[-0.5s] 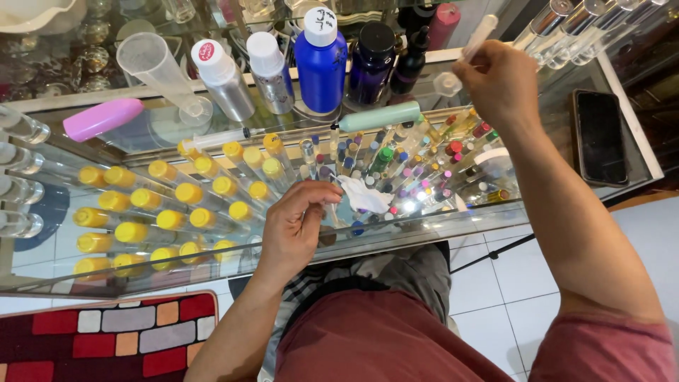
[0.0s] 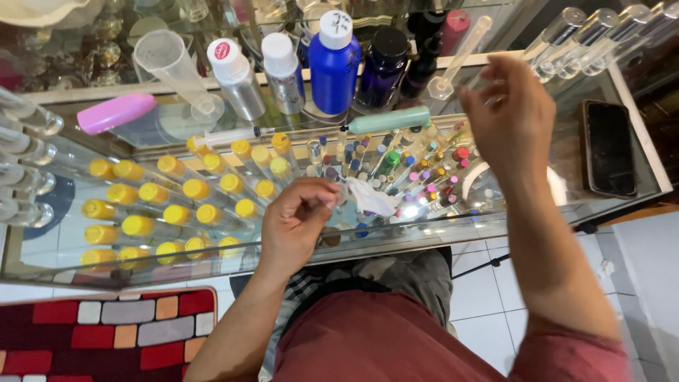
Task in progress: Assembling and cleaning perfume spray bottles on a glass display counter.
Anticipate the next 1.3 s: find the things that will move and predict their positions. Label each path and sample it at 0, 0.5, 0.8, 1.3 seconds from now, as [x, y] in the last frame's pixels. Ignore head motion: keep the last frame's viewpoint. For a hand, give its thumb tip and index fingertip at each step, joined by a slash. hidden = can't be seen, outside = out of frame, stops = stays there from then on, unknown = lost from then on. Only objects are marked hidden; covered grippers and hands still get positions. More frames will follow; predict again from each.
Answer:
small clear plastic funnel: [338, 195] [349, 205] [451, 118] [439, 108]
left hand: [331, 205]/[332, 199] [339, 219]/[332, 211] [385, 234]/[380, 207] [374, 215]/[368, 201]
right hand: [454, 99]/[476, 72] [373, 205]/[373, 192] [460, 115]/[467, 105] [474, 106]/[484, 84]

